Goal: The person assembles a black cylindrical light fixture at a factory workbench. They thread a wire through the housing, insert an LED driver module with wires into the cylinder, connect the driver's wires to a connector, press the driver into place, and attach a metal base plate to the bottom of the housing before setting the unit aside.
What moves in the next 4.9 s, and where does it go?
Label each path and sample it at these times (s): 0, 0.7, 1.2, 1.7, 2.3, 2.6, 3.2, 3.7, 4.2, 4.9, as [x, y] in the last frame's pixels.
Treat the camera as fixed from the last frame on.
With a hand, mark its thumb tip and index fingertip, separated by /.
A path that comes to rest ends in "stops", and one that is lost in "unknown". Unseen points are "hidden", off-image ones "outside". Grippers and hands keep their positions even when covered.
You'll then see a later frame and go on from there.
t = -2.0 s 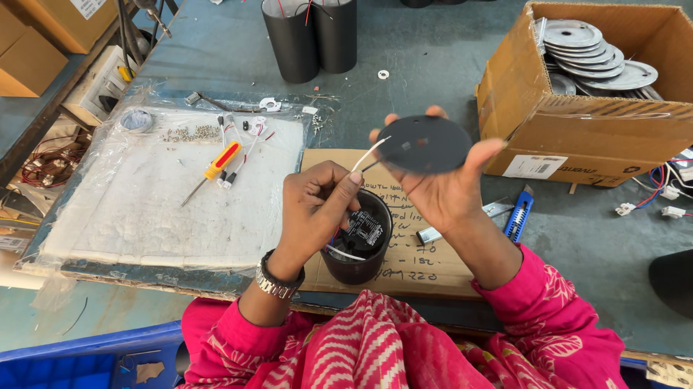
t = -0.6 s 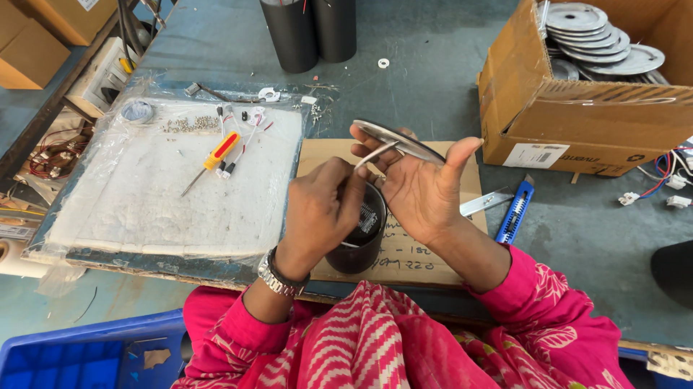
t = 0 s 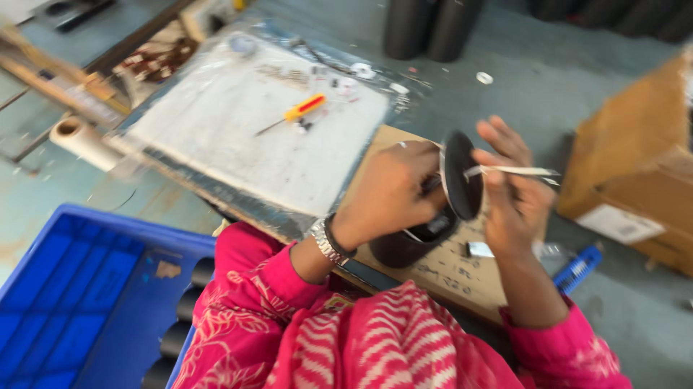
black cylindrical housing with LED driver: [412, 238] [405, 223] [414, 206] [408, 199] [404, 201] [403, 203] [402, 202] [402, 201] [380, 213] [376, 214]
round black metal base plate: [460, 175] [456, 198] [443, 201] [438, 197] [430, 197] [428, 200] [431, 198] [436, 201] [410, 232] [401, 213]
left hand: [439, 190]/[437, 177] [425, 222]/[421, 171] [432, 238]/[432, 160] [426, 232]/[426, 157] [420, 234]/[417, 158] [418, 233]/[416, 160] [423, 233]/[417, 162] [430, 236]/[419, 162] [396, 263]/[386, 194] [385, 249]/[385, 173]
right hand: [482, 172]/[468, 153] [427, 227]/[436, 163] [404, 235]/[421, 176] [414, 220]/[420, 172] [403, 221]/[412, 174] [401, 223]/[412, 176] [406, 219]/[420, 175] [409, 219]/[427, 176] [386, 261]/[389, 216] [379, 237]/[390, 191]

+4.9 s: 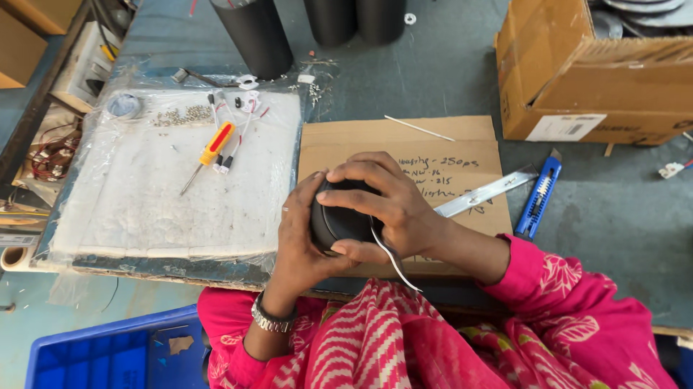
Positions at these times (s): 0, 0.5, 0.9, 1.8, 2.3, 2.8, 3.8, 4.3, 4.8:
black cylindrical housing with LED driver: [327, 223] [310, 246] [317, 238] [315, 247] [315, 249] [313, 235] [323, 247] [367, 193] [347, 226]
round black metal base plate: [350, 212] [337, 251] [341, 233] [340, 242] [339, 243] [347, 234] [346, 236] [403, 183] [388, 217]
left hand: [357, 246]/[320, 176] [345, 285]/[298, 221] [343, 275]/[309, 195] [353, 280]/[306, 205] [355, 287]/[295, 228] [342, 270]/[310, 193] [343, 300]/[282, 232] [385, 226]/[362, 149] [385, 268]/[334, 216]
right hand: [339, 244]/[328, 196] [331, 298]/[311, 252] [331, 277]/[315, 229] [343, 285]/[315, 232] [342, 284]/[311, 231] [349, 274]/[325, 223] [346, 278]/[318, 223] [387, 212]/[383, 160] [376, 250]/[363, 195]

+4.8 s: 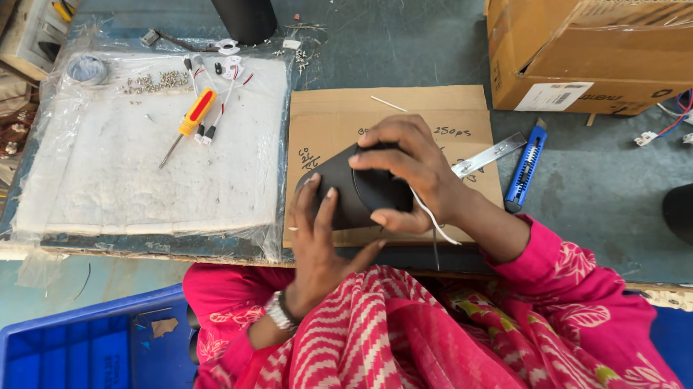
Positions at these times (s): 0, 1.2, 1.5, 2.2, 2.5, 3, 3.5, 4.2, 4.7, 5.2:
black cylindrical housing with LED driver: [342, 192] [361, 185] [373, 168] [364, 166] [365, 161] [367, 161] [389, 165] [379, 172] [383, 157] [394, 159]
round black metal base plate: [384, 182] [399, 178] [408, 145] [405, 159] [404, 151] [403, 132] [456, 145] [409, 169] [434, 153] [455, 146]
left hand: [378, 235]/[329, 182] [377, 225]/[359, 141] [393, 194]/[360, 127] [379, 209]/[369, 122] [385, 199]/[366, 116] [400, 180]/[352, 117] [427, 188]/[416, 130] [388, 209]/[395, 124] [413, 194]/[394, 119] [430, 185]/[419, 115]
right hand: [372, 215]/[359, 159] [387, 212]/[378, 157] [393, 167]/[392, 118] [391, 197]/[381, 146] [392, 180]/[386, 131] [390, 153]/[382, 110] [454, 123]/[445, 107] [419, 209]/[390, 174] [429, 172]/[406, 124] [458, 115]/[438, 97]

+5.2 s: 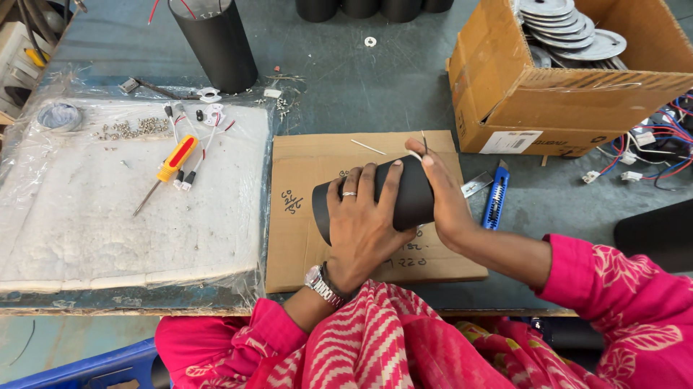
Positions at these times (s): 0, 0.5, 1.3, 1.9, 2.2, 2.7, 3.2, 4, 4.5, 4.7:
black cylindrical housing with LED driver: [374, 201] [353, 206] [352, 199] [362, 200] [354, 207] [359, 205] [343, 204] [313, 202] [339, 211] [349, 200]
round black metal base plate: [429, 188] [377, 208] [388, 189] [408, 199] [381, 209] [395, 207] [386, 200] [344, 195] [352, 208] [377, 198]
left hand: [409, 225]/[396, 161] [360, 248]/[367, 165] [390, 223]/[349, 160] [389, 237]/[379, 165] [370, 243]/[373, 171] [384, 245]/[373, 169] [365, 269]/[353, 215] outside [357, 260]/[306, 147] [374, 249]/[311, 142]
right hand: [430, 161]/[411, 143] [389, 252]/[356, 219] [387, 198]/[360, 153] [404, 201]/[394, 156] [391, 251]/[358, 231] [401, 226]/[372, 200] [376, 204]/[354, 171] [324, 195]/[308, 164] [364, 208]/[349, 159] [421, 188]/[411, 143]

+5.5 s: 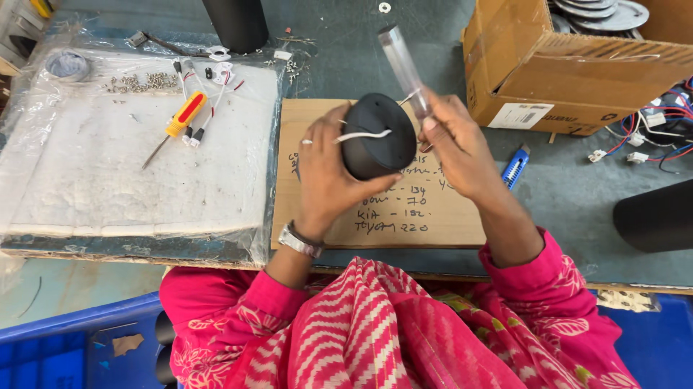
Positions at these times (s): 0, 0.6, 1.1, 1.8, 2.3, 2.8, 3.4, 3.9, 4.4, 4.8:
black cylindrical housing with LED driver: [364, 146] [366, 153] [366, 154] [362, 156] [362, 158] [360, 155] [365, 159] [365, 144] [49, 342] outside
round black metal base plate: [386, 132] [406, 140] [409, 142] [387, 147] [399, 154] [384, 152] [394, 156] [385, 130] [145, 321] outside
flat metal strip tool: [408, 81] [420, 120] [410, 127] [386, 145] [410, 164] [385, 173] [455, 117] [443, 149] hidden hidden
left hand: [394, 176]/[344, 107] [412, 183]/[363, 114] [412, 185]/[368, 115] [385, 192]/[362, 114] [391, 196]/[372, 118] [381, 194]/[356, 117] [388, 199]/[360, 123] [379, 179]/[344, 101] [28, 329]/outside [50, 379]/outside
right hand: [429, 123]/[419, 89] [424, 142]/[426, 100] [412, 156]/[412, 111] [393, 161]/[393, 123] [398, 158]/[404, 133] [397, 170]/[382, 134] [443, 128]/[468, 59] [429, 182]/[439, 147] [352, 186]/[329, 144] [206, 278]/[158, 279]

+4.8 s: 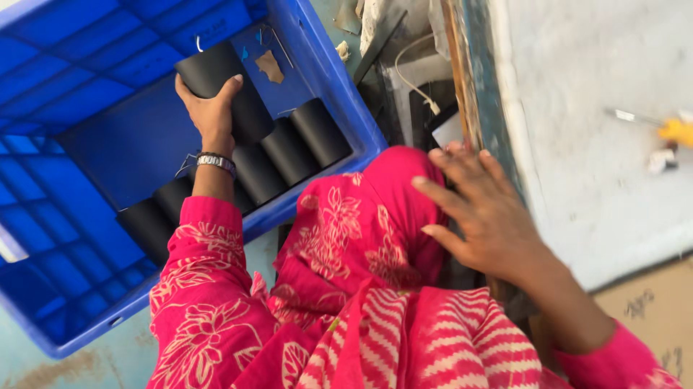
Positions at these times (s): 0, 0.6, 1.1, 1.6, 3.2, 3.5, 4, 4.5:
black cylindrical housing with LED driver: [227, 95] [289, 77] [290, 71] [320, 101] hidden hidden hidden hidden
round black metal base plate: [202, 54] [275, 63] [276, 51] [305, 79] hidden hidden hidden hidden
black cylinder with white sleeved wires: outside outside outside outside outside outside outside [604, 299]
left hand: [243, 58]/[168, 44] [312, 51]/[234, 37] [328, 69]/[279, 38] [370, 128]/[356, 78] [509, 346]/[558, 343] [520, 388]/outside outside outside
right hand: [428, 227]/[419, 179] [447, 245]/[431, 214] [430, 236]/[420, 208] outside outside outside outside [567, 372]/outside

